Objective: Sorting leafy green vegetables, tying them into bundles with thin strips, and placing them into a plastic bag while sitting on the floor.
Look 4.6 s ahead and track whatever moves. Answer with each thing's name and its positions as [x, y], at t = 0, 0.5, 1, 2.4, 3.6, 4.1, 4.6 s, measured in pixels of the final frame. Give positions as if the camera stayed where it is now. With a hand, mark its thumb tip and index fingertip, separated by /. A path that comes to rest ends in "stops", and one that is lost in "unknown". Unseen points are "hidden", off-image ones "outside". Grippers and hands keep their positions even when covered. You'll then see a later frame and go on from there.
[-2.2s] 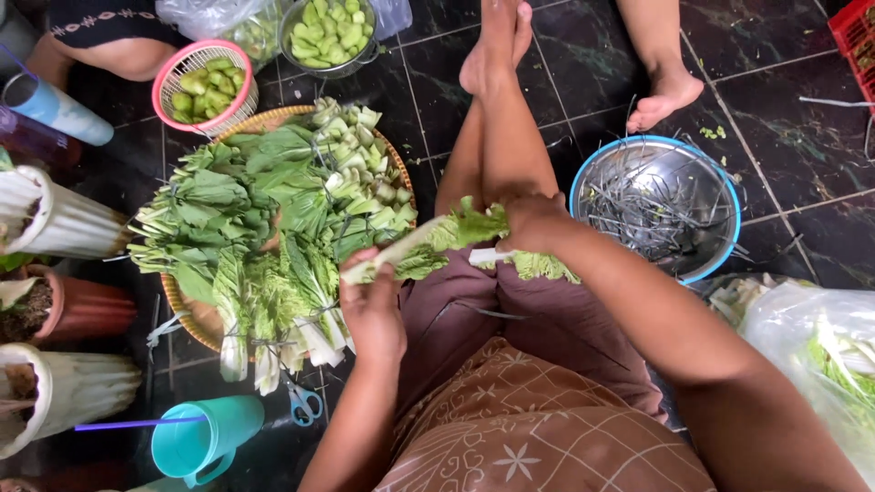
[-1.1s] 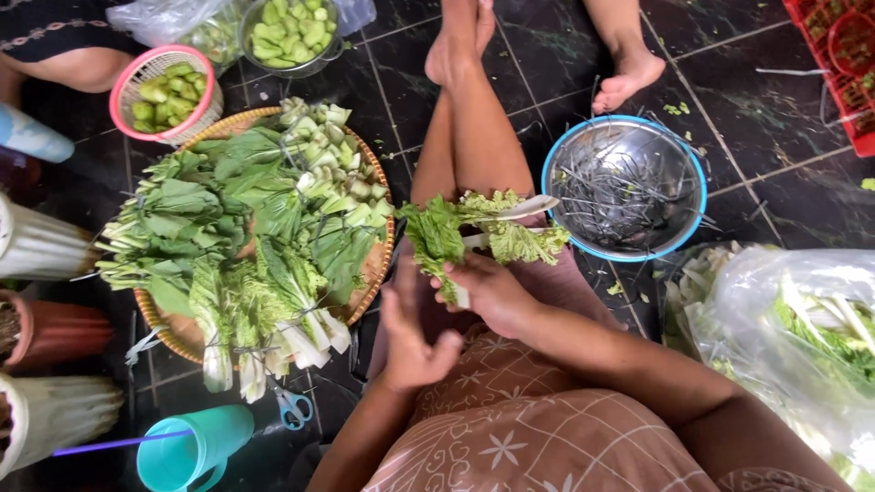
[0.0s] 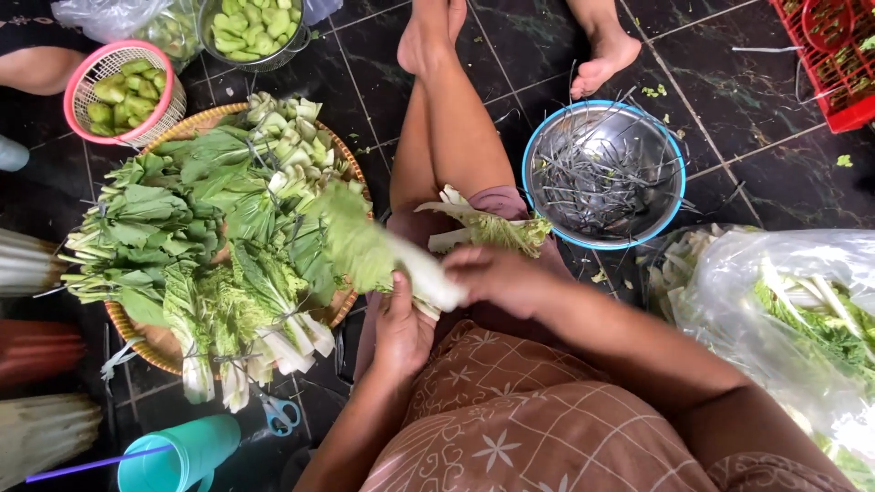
pale green napa cabbage leaf bunch: [386, 260] [376, 281] [396, 281] [398, 283] [341, 240] [413, 252] [392, 277]
left hand: [402, 264]/[419, 258] [392, 276]/[406, 282] [381, 275]/[422, 278] [386, 280]/[430, 284] [406, 281]/[386, 267] [457, 326]/[444, 299] [411, 295]/[410, 278]
right hand: [450, 272]/[440, 265] [454, 203]/[457, 211] [427, 194]/[423, 195] [434, 280]/[430, 284] [454, 252]/[444, 248] [419, 254]/[428, 251] [417, 301]/[417, 273]

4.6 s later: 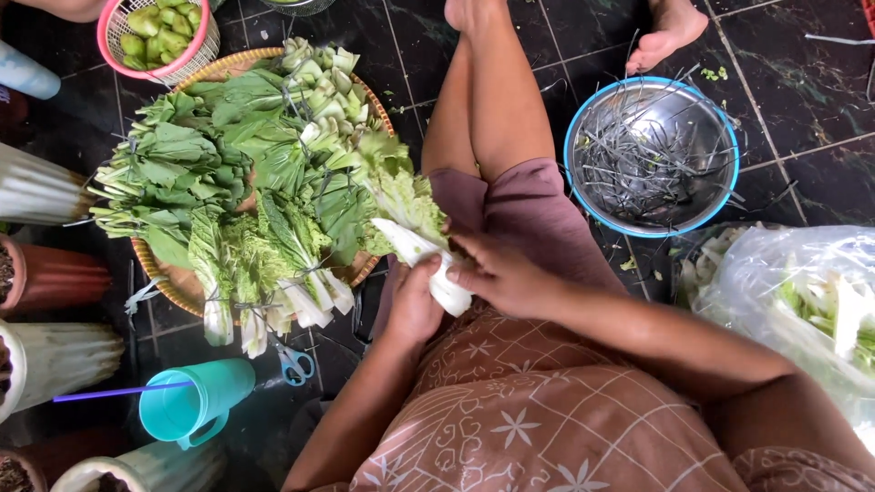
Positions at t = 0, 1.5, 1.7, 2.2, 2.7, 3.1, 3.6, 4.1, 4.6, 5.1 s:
pale green napa cabbage leaf bunch: [420, 243] [451, 240] [450, 239] [435, 236] [441, 235] [440, 234] stops
thin grey tie strip: hidden [432, 281] [435, 279] [450, 276] [471, 258] [473, 251] [442, 268] [429, 270] [442, 281] [421, 282]
left hand: [436, 264]/[436, 247] [429, 296]/[439, 291] [436, 292]/[438, 291] [440, 277]/[444, 270] [458, 266]/[462, 261] [454, 266]/[458, 261] [449, 266]/[450, 258] [443, 253]/[447, 256] [442, 262]/[447, 254] [435, 260]/[443, 255]
right hand: [446, 270]/[447, 241] [451, 267]/[453, 272] [450, 269]/[453, 272] [440, 273]/[454, 282] [481, 253]/[481, 257] [470, 245]/[473, 243] [446, 266]/[444, 266] [457, 268]/[474, 274] [453, 264]/[455, 254] [454, 259]/[445, 252]

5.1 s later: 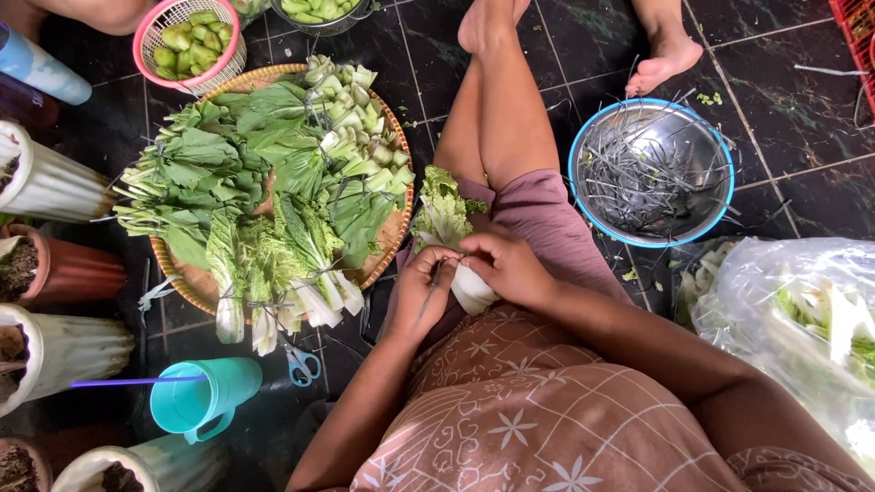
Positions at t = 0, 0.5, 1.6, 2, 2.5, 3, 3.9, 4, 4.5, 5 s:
pale green napa cabbage leaf bunch: [450, 232] [453, 235] [451, 233] [449, 234] [445, 232] [444, 233] [442, 236] [440, 236] [446, 243] [419, 241]
thin grey tie strip: [437, 276] [452, 273] [465, 260] [465, 262] [461, 262] [461, 261] [460, 265] [459, 264] [461, 260] [436, 271]
left hand: [450, 257]/[458, 254] [460, 268]/[463, 268] [464, 258]/[465, 253] [462, 257]/[465, 254] [456, 251]/[456, 250] [456, 251]/[456, 249] [456, 264]/[436, 241] [456, 266]/[437, 242] [443, 276]/[431, 249] [444, 260]/[405, 243]
right hand: [467, 259]/[459, 252] [483, 254]/[482, 256] [472, 258]/[473, 255] [470, 260]/[471, 255] [469, 268]/[478, 272] [476, 265]/[471, 264] [466, 268]/[467, 260] [465, 267]/[467, 260] [479, 251]/[478, 250] [459, 271]/[444, 258]

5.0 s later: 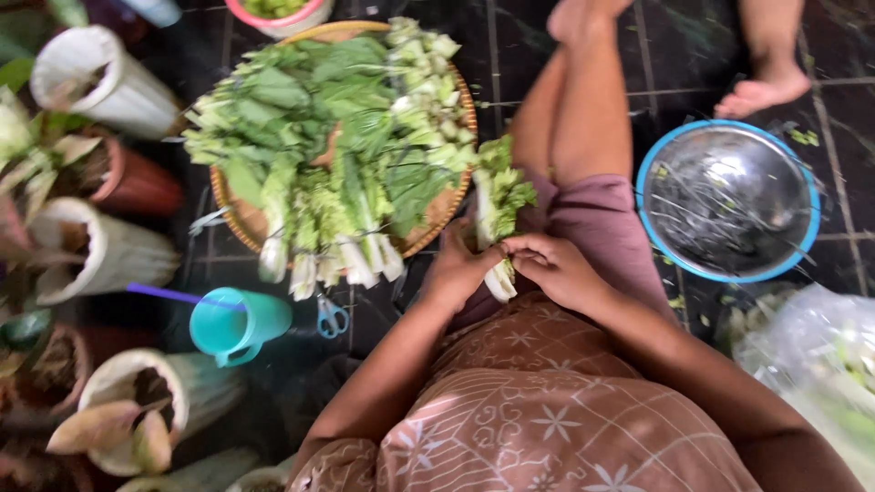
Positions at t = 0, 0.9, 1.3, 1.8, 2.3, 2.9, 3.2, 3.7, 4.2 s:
pale green napa cabbage leaf bunch: [498, 219] [302, 232] [316, 225] [336, 216] stops
thin grey tie strip: [498, 253] hidden hidden hidden [318, 247] stops
thin grey tie strip: hidden hidden hidden hidden hidden [670, 218] [558, 247] hidden hidden
large clear plastic bag of cabbage leaves: [818, 369] [818, 369] [818, 369] [818, 369] [818, 369] [818, 369] [818, 369] [818, 369] outside
left hand: [503, 245]/[463, 220] [368, 250]/[344, 220] unknown
right hand: [516, 259]/[501, 243] [697, 270]/[698, 241] outside [739, 235]/[736, 218] [720, 218]/[716, 211] [655, 227]/[651, 225] [617, 246]/[614, 248] [816, 296]/[797, 294] [772, 427]/[757, 430]

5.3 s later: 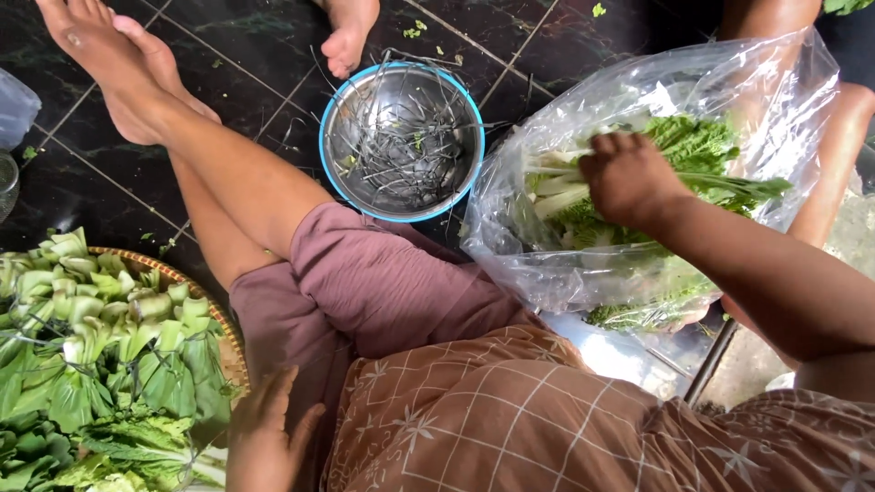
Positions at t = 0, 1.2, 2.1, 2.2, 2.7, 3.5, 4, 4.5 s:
darker green napa cabbage leaf bunch: [656, 175] [281, 299] [153, 384] [134, 418] [176, 378] [131, 393] [208, 385] [224, 405]
left hand: [319, 408]/[291, 368] [277, 360]/[363, 304] [308, 339]/[307, 326] [284, 339]/[277, 318] [270, 355]/[314, 330] [215, 377]/[278, 320] [252, 413]/[245, 386] [284, 405]/[279, 393]
right hand: [599, 180]/[601, 180] [308, 369]/[293, 373] [286, 319]/[279, 306] [291, 313]/[290, 294] [296, 369]/[278, 326] [270, 366]/[269, 353] [299, 363]/[297, 346] [295, 383]/[312, 372]

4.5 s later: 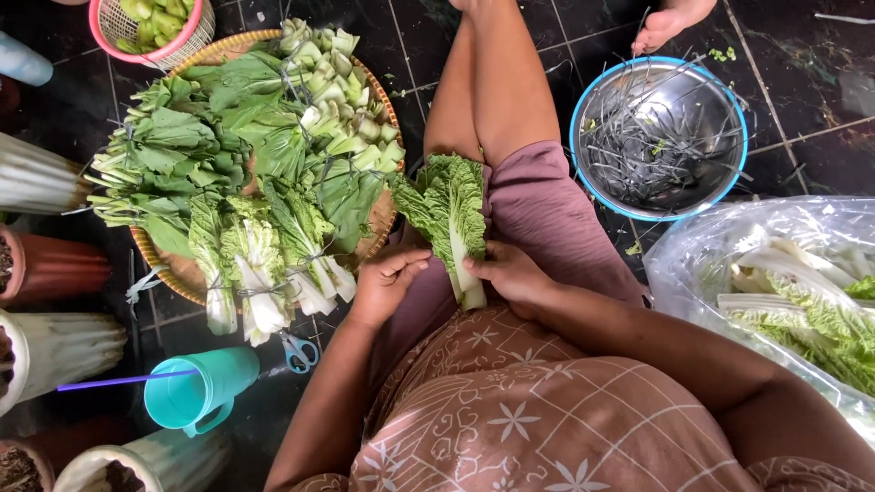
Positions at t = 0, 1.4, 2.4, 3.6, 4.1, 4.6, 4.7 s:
thin grey tie strip: [435, 257] [451, 253] [473, 250] [444, 260] [454, 245] [465, 253] [463, 252]
left hand: [430, 267]/[432, 256] [438, 259]/[441, 253] [461, 263]/[465, 261] [462, 254]/[466, 247] [455, 242]/[458, 237] [462, 255]/[465, 246] [463, 256]/[463, 246]
right hand: [455, 257]/[464, 260] [454, 286]/[473, 245] [498, 222]/[519, 215] [472, 251]/[469, 243] [465, 262]/[465, 265] [478, 247]/[476, 240] [479, 250]/[476, 239]

